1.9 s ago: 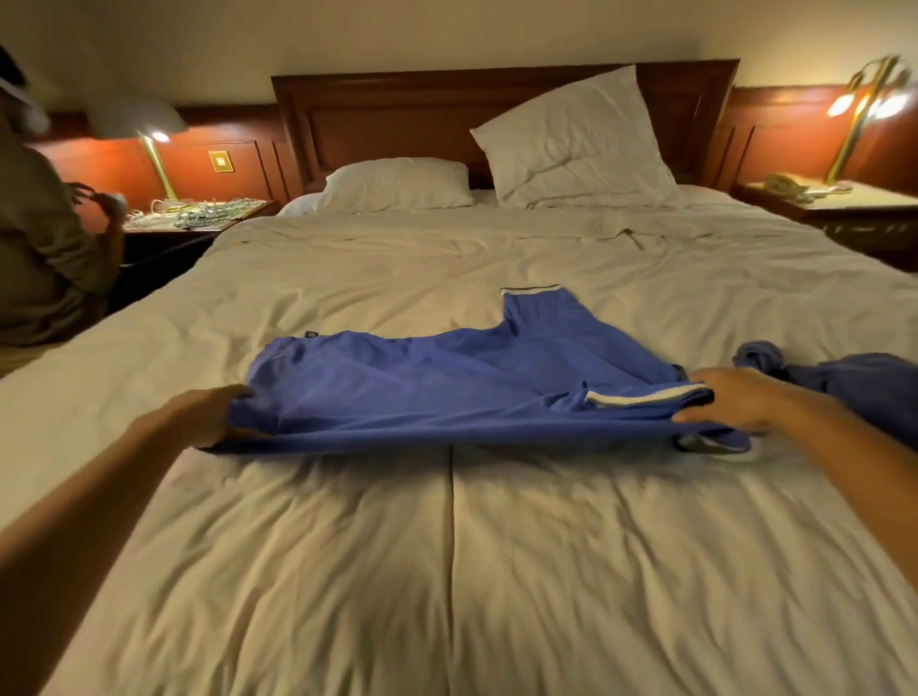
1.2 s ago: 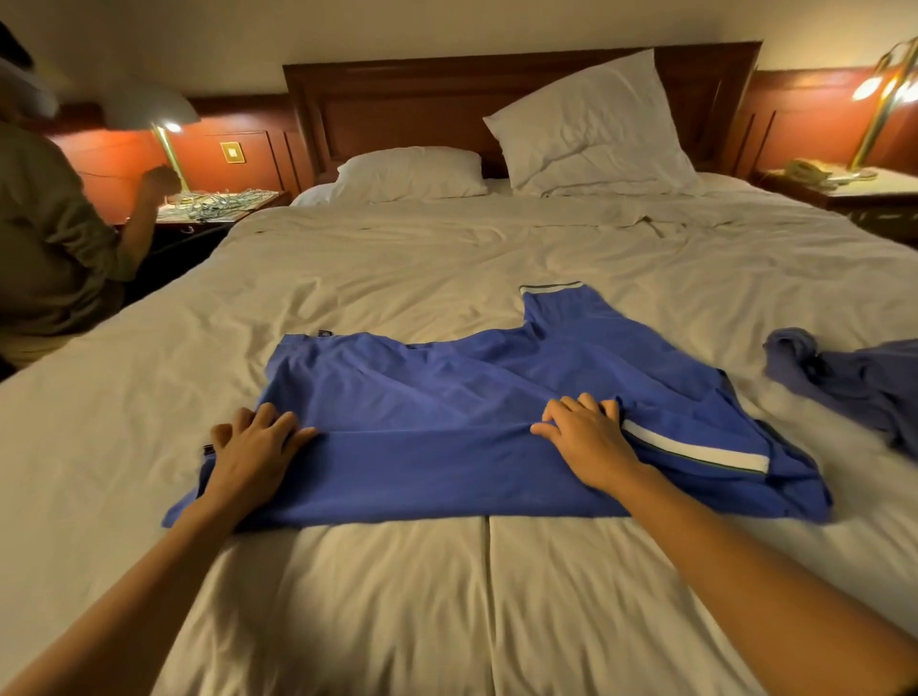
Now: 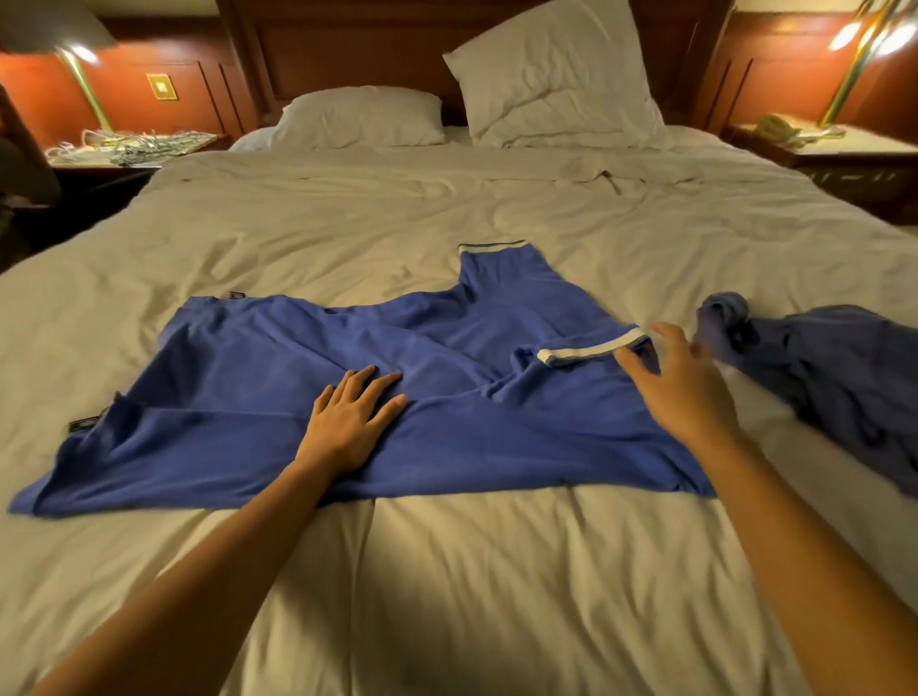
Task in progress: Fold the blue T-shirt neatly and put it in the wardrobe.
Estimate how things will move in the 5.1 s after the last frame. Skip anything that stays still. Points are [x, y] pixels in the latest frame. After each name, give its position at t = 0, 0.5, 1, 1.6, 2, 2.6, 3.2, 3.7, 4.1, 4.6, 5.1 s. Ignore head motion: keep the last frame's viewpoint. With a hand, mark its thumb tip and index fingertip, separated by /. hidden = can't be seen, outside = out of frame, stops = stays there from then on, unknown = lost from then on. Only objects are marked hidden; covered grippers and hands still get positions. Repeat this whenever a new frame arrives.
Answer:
blue polo T-shirt with white collar: [409, 395] [422, 390] [426, 402] [423, 393] [402, 394] [401, 394] [399, 394] [399, 398] [393, 395] [388, 392] [399, 431]
left hand: [397, 400]/[395, 372] [396, 399]/[395, 373] [559, 378]/[558, 351] [532, 433]/[542, 402] [528, 386]/[504, 361] [543, 419]/[525, 379] [543, 437]/[495, 385] [286, 449]/[305, 401] [185, 432]/[154, 397] [150, 432]/[143, 397] [213, 431]/[188, 389]
right hand: [619, 351]/[650, 332] [675, 447]/[681, 422] [609, 363]/[600, 339] [622, 379]/[629, 376] [609, 390]/[624, 373] [601, 397]/[607, 375] [602, 423]/[619, 378] [492, 439]/[496, 389] [584, 418]/[622, 381] [606, 418]/[643, 384] [535, 406]/[562, 364]

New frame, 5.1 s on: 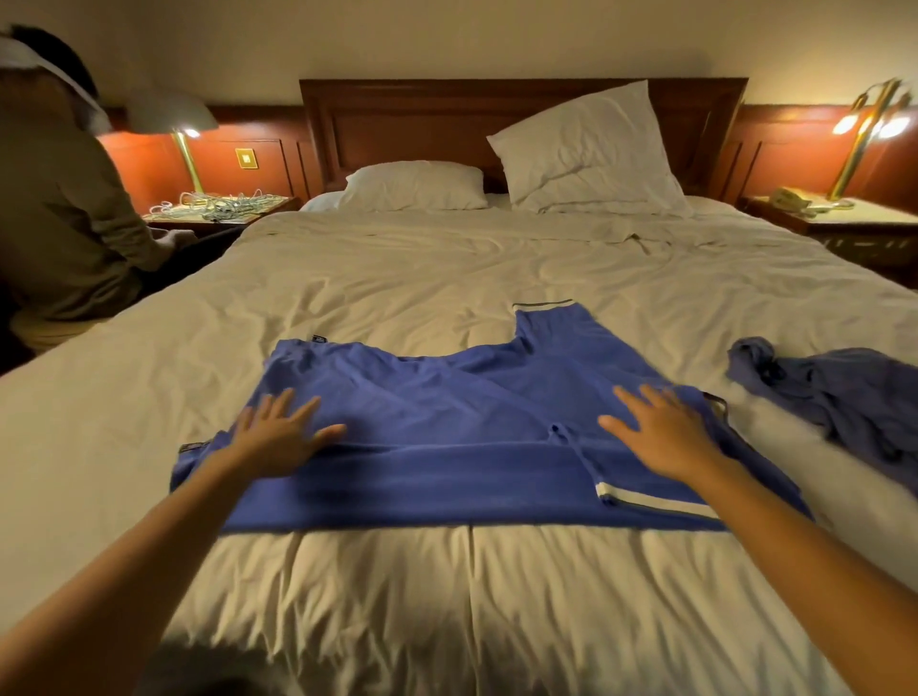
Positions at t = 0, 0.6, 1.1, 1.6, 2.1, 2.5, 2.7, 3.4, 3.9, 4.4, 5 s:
blue polo T-shirt with white collar: [480, 438] [455, 449] [455, 428] [462, 443] [467, 452] [464, 454] [470, 457] [469, 460] [459, 462] [464, 460] [457, 457]
left hand: [343, 425]/[316, 394] [398, 372]/[379, 346] [380, 357]/[352, 360] [346, 348]/[333, 345] [300, 420]/[298, 421] [302, 406]/[282, 402] [291, 412]/[270, 394] [292, 390]/[275, 388] [278, 392]/[259, 382] [322, 439]/[326, 410] [276, 445]/[265, 446]
right hand: [601, 418]/[619, 387] [511, 366]/[522, 336] [511, 339]/[542, 345] [562, 357]/[602, 352] [588, 416]/[610, 420] [565, 431]/[580, 425] [534, 432]/[537, 431] [469, 407]/[478, 386] [459, 426]/[470, 392] [465, 430]/[482, 400] [480, 448]/[490, 449]

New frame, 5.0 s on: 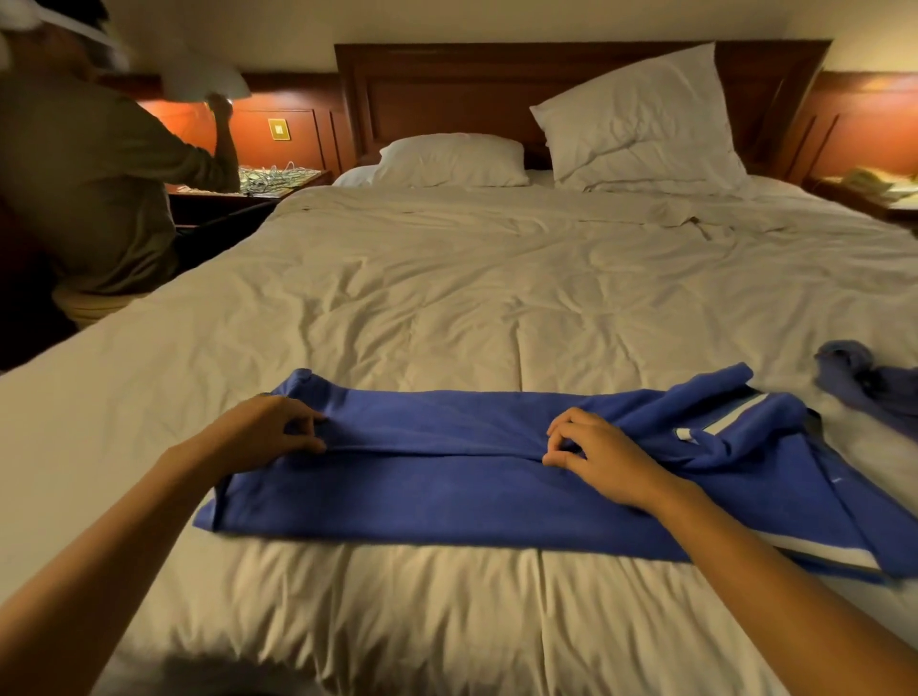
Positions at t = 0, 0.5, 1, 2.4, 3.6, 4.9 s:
blue polo T-shirt with white collar: [516, 466] [517, 473] [526, 471] [562, 473] [538, 477] [530, 471]
left hand: [320, 442]/[310, 443] [394, 419]/[369, 390] [632, 423]/[605, 429] [670, 383]/[647, 374] [652, 452]/[646, 413] [324, 451]/[315, 398]
right hand: [542, 457]/[553, 459] [531, 426]/[560, 398] [736, 411]/[752, 411] [747, 371]/[759, 339] [675, 417]/[694, 389] [502, 458]/[514, 418]

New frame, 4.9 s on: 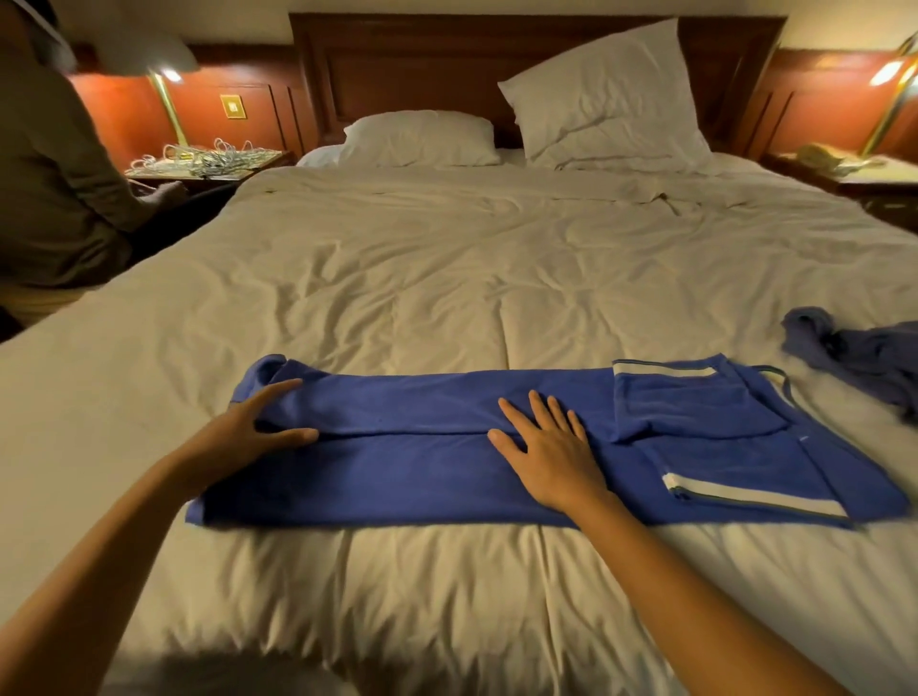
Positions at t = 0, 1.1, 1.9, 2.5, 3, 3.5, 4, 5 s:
blue polo T-shirt with white collar: [524, 445] [649, 443] [642, 448] [625, 442] [626, 434] [525, 447] [532, 452] [577, 448]
left hand: [315, 437]/[300, 385] [520, 422]/[504, 390] [487, 398]/[475, 371] [486, 400]/[474, 373] [435, 355]/[455, 363] [446, 374]/[449, 382] [470, 438]/[457, 364] [489, 435]/[468, 419]
right hand: [496, 433]/[504, 394] [575, 440]/[614, 359] [537, 397]/[562, 369] [743, 389]/[781, 377] [734, 348]/[757, 309] [493, 426]/[489, 392] [499, 393]/[506, 371] [664, 451]/[687, 426]

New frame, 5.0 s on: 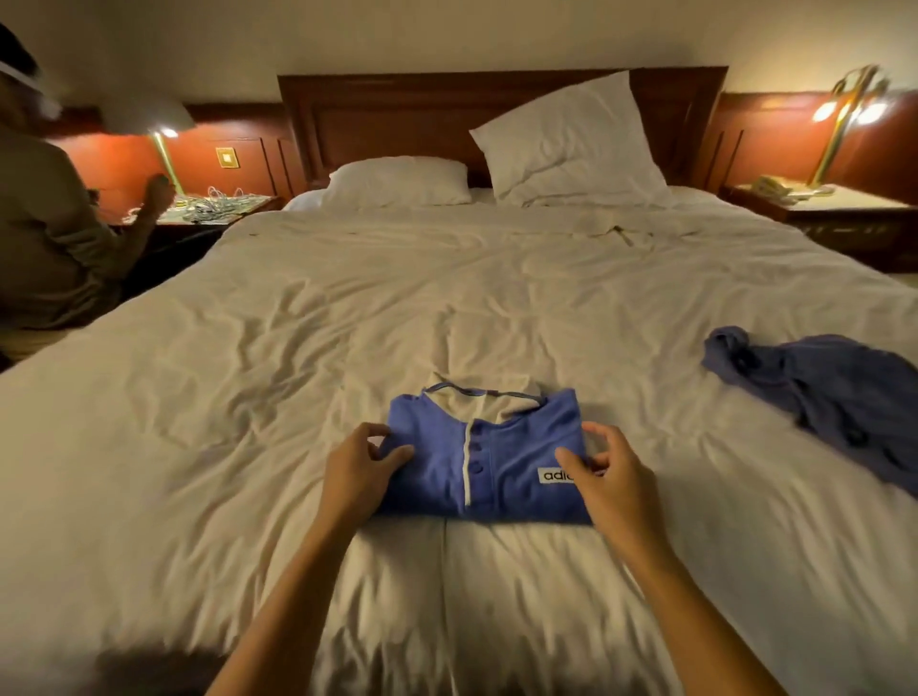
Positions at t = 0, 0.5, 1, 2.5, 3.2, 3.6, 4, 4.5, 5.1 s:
left hand: [408, 448]/[392, 433] [399, 418]/[383, 414] [407, 377]/[405, 384] [455, 397]/[449, 401] [450, 371]/[439, 374] [431, 375]/[423, 381] [419, 382]/[414, 373] [404, 388]/[400, 392] [403, 438]/[383, 465]
right hand: [559, 456]/[578, 433] [561, 418]/[586, 407] [558, 378]/[564, 384] [503, 410]/[507, 414] [498, 380]/[512, 378] [520, 376]/[547, 388] [532, 407]/[535, 386] [554, 395]/[569, 416] [574, 478]/[582, 478]

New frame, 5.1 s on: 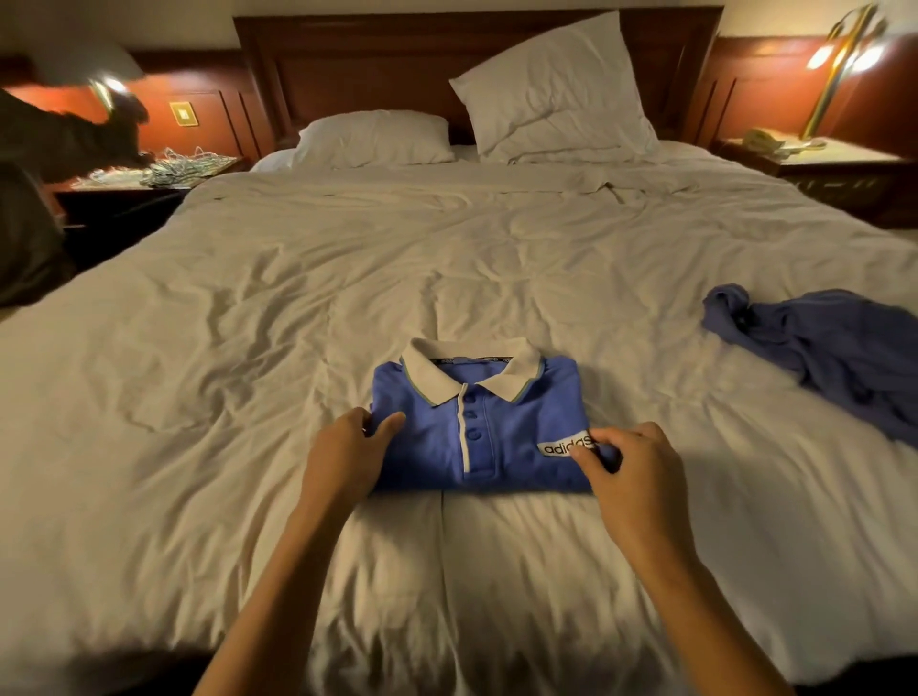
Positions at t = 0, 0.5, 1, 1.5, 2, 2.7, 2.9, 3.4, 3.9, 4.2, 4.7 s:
left hand: [394, 412]/[373, 443] [377, 414]/[364, 440] [380, 426]/[354, 439] [435, 401]/[402, 373] [415, 383]/[418, 360] [425, 376]/[425, 356] [442, 369]/[447, 366] [493, 392]/[481, 392] [418, 348]/[411, 355] [407, 377]/[404, 375] [389, 376]/[375, 371]
right hand: [578, 448]/[586, 448] [580, 429]/[612, 472] [582, 460]/[608, 459] [515, 396]/[531, 389] [493, 382]/[499, 386] [497, 377]/[502, 378] [499, 388]/[507, 381] [501, 355]/[505, 358] [512, 332]/[537, 357] [534, 354]/[554, 372] [559, 366]/[573, 372]

